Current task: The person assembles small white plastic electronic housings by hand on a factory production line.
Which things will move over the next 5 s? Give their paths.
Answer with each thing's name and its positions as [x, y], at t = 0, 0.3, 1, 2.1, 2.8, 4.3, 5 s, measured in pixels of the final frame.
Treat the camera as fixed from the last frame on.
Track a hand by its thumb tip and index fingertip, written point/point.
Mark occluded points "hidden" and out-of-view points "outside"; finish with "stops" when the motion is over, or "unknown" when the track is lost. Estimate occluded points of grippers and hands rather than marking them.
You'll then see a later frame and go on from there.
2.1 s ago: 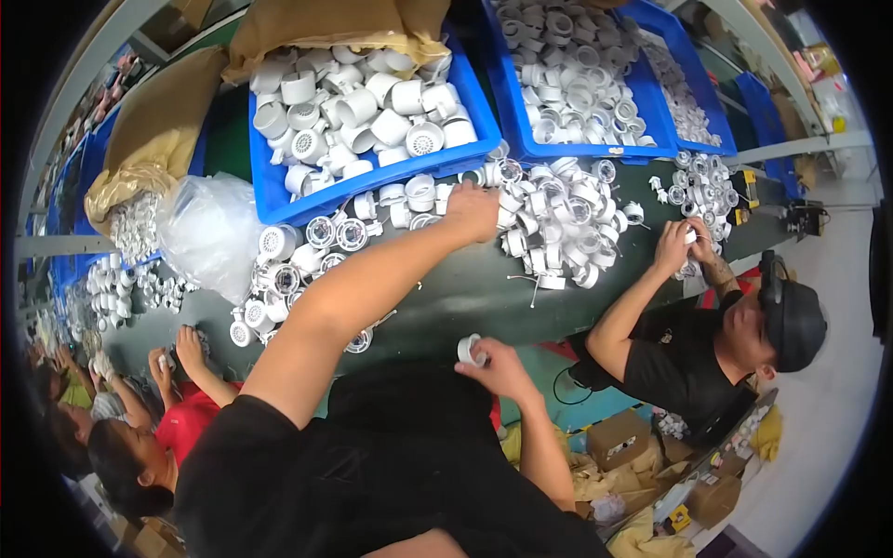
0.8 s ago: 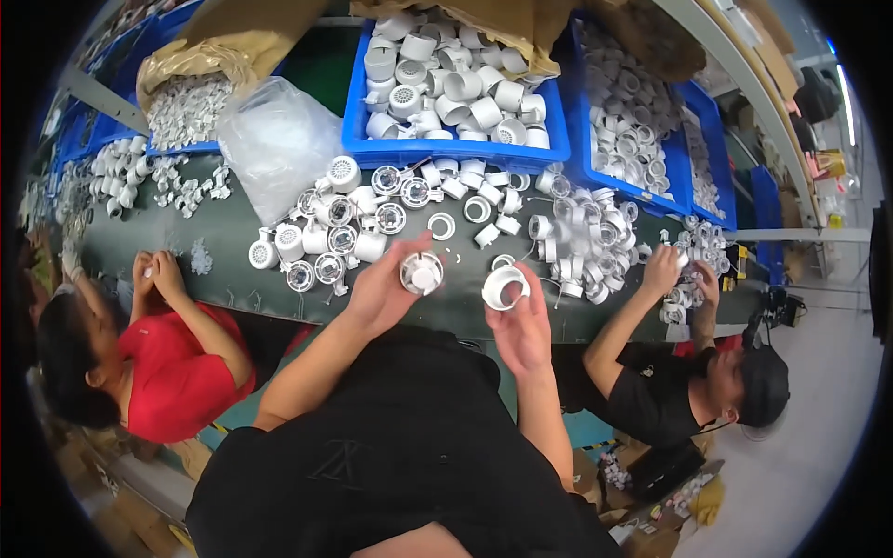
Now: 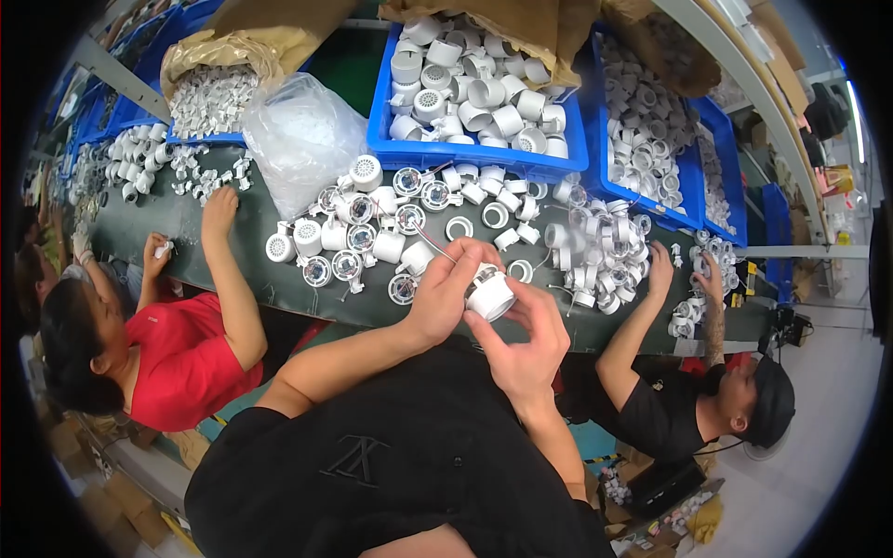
white plastic collar: [491, 299] [487, 298] [511, 307] [530, 239] [475, 295] hidden hidden
white wired motor insert: [483, 276] [480, 280] [501, 291] [545, 243] [480, 299] hidden hidden
white cylindrical housing: hidden hidden hidden [461, 161] [458, 279] hidden hidden
white plastic collar: hidden hidden hidden hidden hidden [490, 359] [557, 298]
white wired motor insert: hidden hidden hidden hidden hidden [540, 262] [476, 284]
left hand: [472, 246]/[489, 261] [477, 255]/[488, 269] [513, 298]/[526, 301] [458, 179]/[462, 137] [403, 251]/[477, 256] [529, 263]/[540, 245] [467, 257]/[498, 259]
right hand: [472, 314]/[510, 280] [469, 316]/[505, 281] [564, 279]/[512, 253] [529, 254]/[552, 229] [434, 317]/[494, 233] [498, 375]/[477, 342] [555, 312]/[568, 279]

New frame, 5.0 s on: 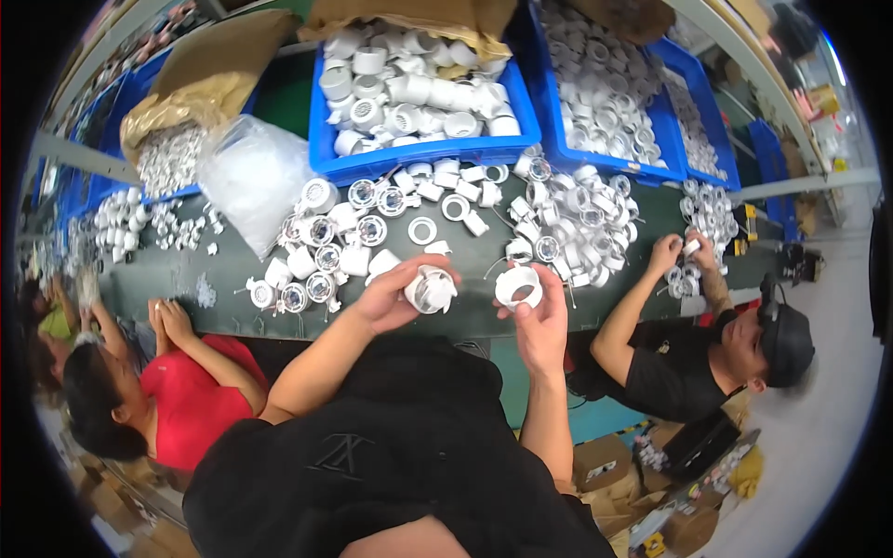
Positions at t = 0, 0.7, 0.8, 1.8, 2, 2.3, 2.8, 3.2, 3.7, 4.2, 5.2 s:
white plastic collar: [518, 287] [434, 306] [433, 307] [456, 329] [445, 308] [451, 271] [478, 242] [435, 218] [419, 266] hidden hidden
white wired motor insert: [430, 289] [426, 285] [426, 286] [439, 318] [445, 291] [452, 257] [493, 239] [446, 224] hidden hidden hidden
white cylindrical housing: hidden hidden hidden hidden hidden [388, 115] [407, 122] [402, 205] [384, 266] [334, 274] hidden
left hand: [414, 264]/[449, 258] [416, 255]/[440, 270] [415, 255]/[440, 271] [429, 300]/[475, 309] [426, 277]/[466, 293] [423, 199]/[454, 193] [415, 145]/[400, 112] [399, 220]/[387, 192] [396, 276]/[390, 248] [328, 282]/[337, 269] [527, 260]/[505, 244]
right hand: [517, 303]/[529, 265] [431, 325]/[440, 294] [430, 326]/[440, 295] [486, 284]/[458, 255] [494, 259]/[442, 255] [455, 251]/[455, 226] [485, 235]/[492, 211] [424, 244]/[449, 194] [384, 285]/[436, 228] [340, 289]/[347, 243] [504, 391]/[514, 370]

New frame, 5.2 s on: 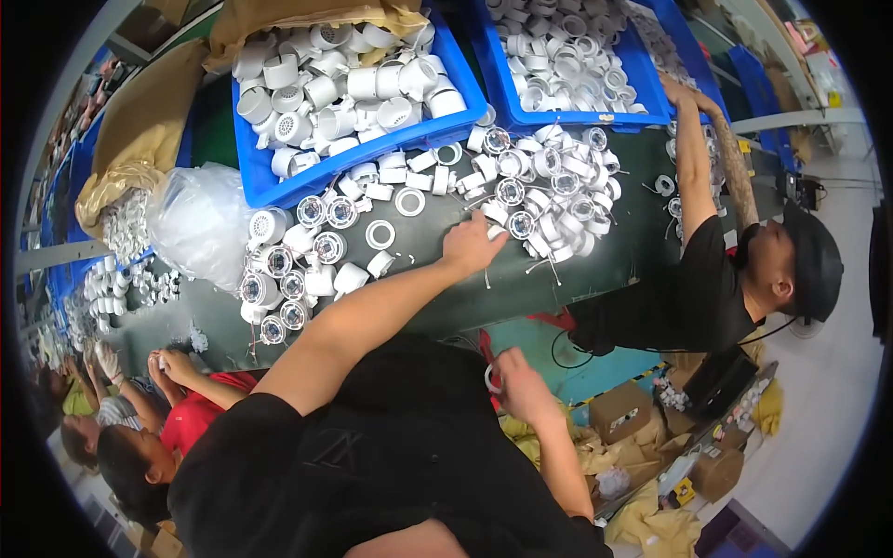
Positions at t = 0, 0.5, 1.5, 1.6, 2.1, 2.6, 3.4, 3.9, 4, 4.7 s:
white plastic collar: [494, 377] [494, 295] [448, 282] [452, 301] [462, 326] [416, 336] [412, 352] [424, 187] [423, 158] [390, 232]
white wired motor insert: [495, 233] [462, 304] [410, 292] [417, 311] [423, 311] [392, 325] [402, 334] [431, 198] [424, 155] [403, 248]
white cylindrical housing: hidden hidden hidden hidden hidden hidden hidden [343, 111] [348, 113] [355, 197]
left hand: [505, 241]/[480, 226] [457, 276]/[468, 275] [416, 285]/[412, 263] [436, 319]/[438, 279] [411, 276]/[439, 277] [341, 284]/[409, 304] [404, 373]/[439, 331] [356, 111]/[338, 93] [360, 121]/[340, 97] [337, 183]/[357, 164]
right hand: [497, 385]/[504, 364] [494, 299]/[499, 287] [471, 277]/[448, 278] [471, 284]/[443, 293] [455, 345]/[468, 311] [414, 353]/[433, 319] [462, 299]/[406, 266] [465, 153]/[417, 153] [459, 143]/[419, 137] [388, 265]/[406, 214]

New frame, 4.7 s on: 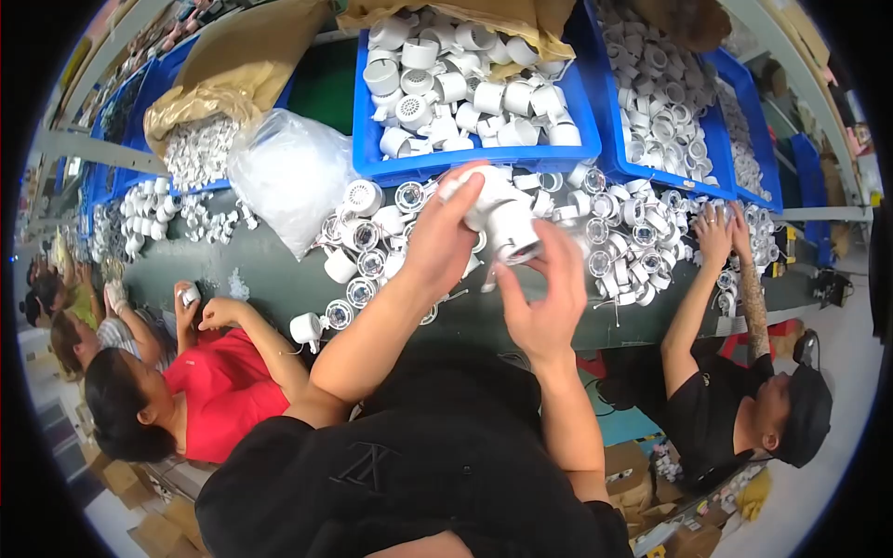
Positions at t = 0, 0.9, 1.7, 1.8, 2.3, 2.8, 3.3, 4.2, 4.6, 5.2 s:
white plastic collar: [513, 234] [487, 285] hidden hidden hidden hidden hidden hidden hidden hidden
white cylindrical housing: [483, 194] [470, 277] hidden hidden hidden hidden hidden hidden hidden hidden
white wired motor insert: hidden hidden [564, 224] [560, 229] [439, 280] [483, 287] [495, 299] [512, 330] [523, 289] hidden
white plastic collar: hidden hidden [511, 216] [511, 216] [511, 216] [515, 298] [507, 315] [515, 347] [514, 288] [545, 262]
left hand: [474, 176]/[488, 164] [473, 284]/[477, 243] [361, 253]/[314, 230] [399, 260]/[368, 229] [432, 251]/[452, 250] [477, 266]/[485, 270] [463, 251]/[512, 275] [513, 333]/[522, 334] [502, 229]/[529, 235] [428, 130]/[404, 98]
right hand: [504, 265]/[538, 222] [481, 310]/[500, 258] [564, 236]/[573, 216] [560, 243]/[570, 226] [509, 248]/[519, 230] [491, 315]/[518, 282] [506, 330]/[530, 291] [569, 297]/[511, 269] [547, 264]/[524, 239] [560, 251]/[546, 232]

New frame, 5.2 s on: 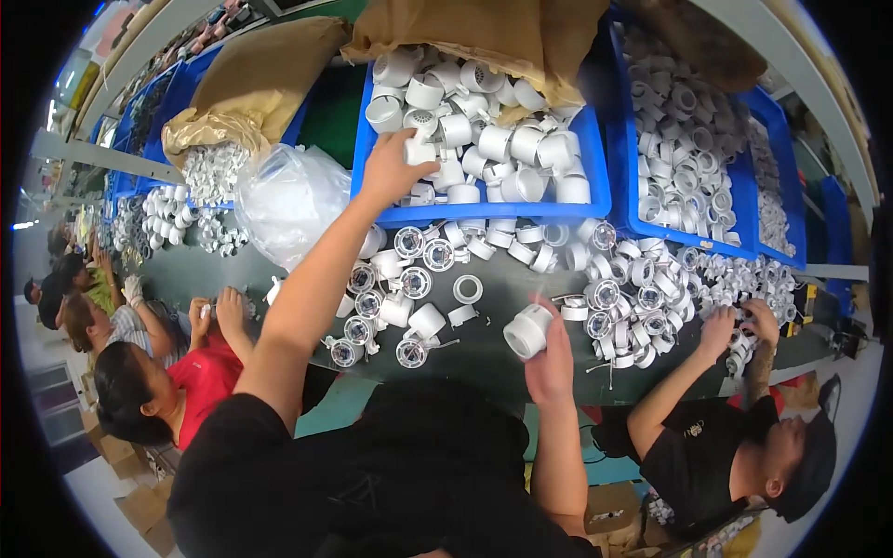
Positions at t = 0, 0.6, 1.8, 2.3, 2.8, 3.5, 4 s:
white plastic collar: [527, 332] [419, 396] hidden hidden hidden hidden hidden
white cylindrical housing: [420, 148] [436, 361] [335, 292] hidden hidden hidden hidden
white wired motor insert: hidden hidden hidden [468, 326] [449, 343] [467, 366] [454, 389]
white plastic collar: hidden hidden hidden hidden [490, 318] [514, 394] [494, 390]
left hand: [432, 170]/[411, 134] [389, 354]/[442, 343] [344, 312]/[336, 299] [450, 304]/[484, 314] [452, 317]/[468, 313] [456, 334]/[489, 349] [444, 370]/[477, 350]
right hand: [549, 318]/[540, 293] [410, 395]/[467, 350] [520, 284]/[559, 258] [490, 329]/[502, 310] [512, 333]/[502, 316] [514, 417]/[534, 381] [482, 412]/[495, 394]

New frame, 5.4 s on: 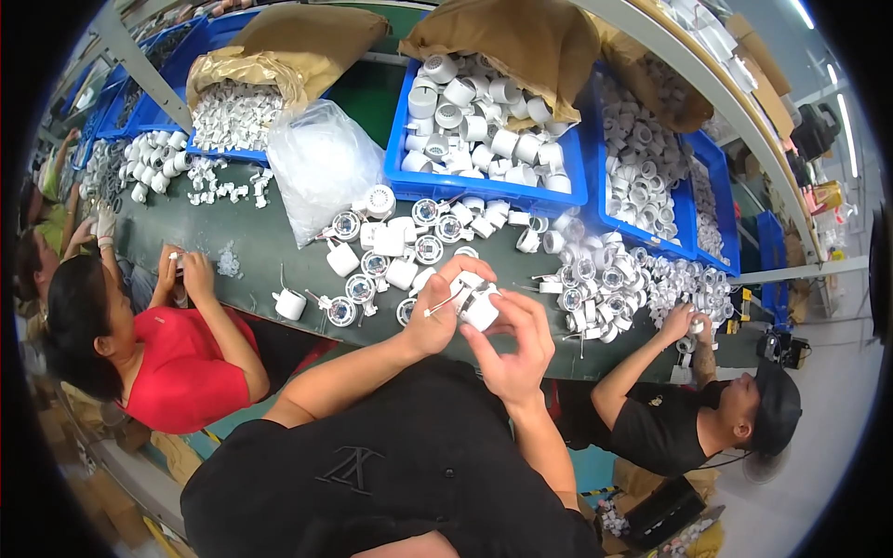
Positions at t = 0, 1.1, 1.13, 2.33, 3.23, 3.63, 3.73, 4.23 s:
white wired motor insert: [467, 290] [493, 285] [493, 280] [529, 299] hidden hidden hidden hidden
white plastic collar: [481, 308] [494, 302] [496, 297] [521, 294] hidden hidden hidden hidden
white cylindrical housing: hidden hidden hidden [502, 281] [350, 255] hidden hidden hidden
white wired motor insert: hidden hidden hidden hidden hidden [512, 291] [471, 296] [427, 277]
white plastic collar: hidden hidden hidden hidden [527, 238] [527, 238] [527, 238] [508, 252]
left hand: [431, 277]/[489, 278] [492, 301]/[508, 286] [494, 286]/[508, 281] [485, 251]/[524, 262] [339, 276]/[363, 276] [470, 282]/[491, 300] [459, 272]/[487, 286] [424, 281]/[431, 253]
right hand: [466, 329]/[494, 298] [531, 282]/[485, 259] [530, 278]/[488, 255] [481, 321]/[534, 275] [452, 268]/[472, 240] [502, 300]/[523, 286] [476, 297]/[495, 275] [493, 254]/[520, 246]

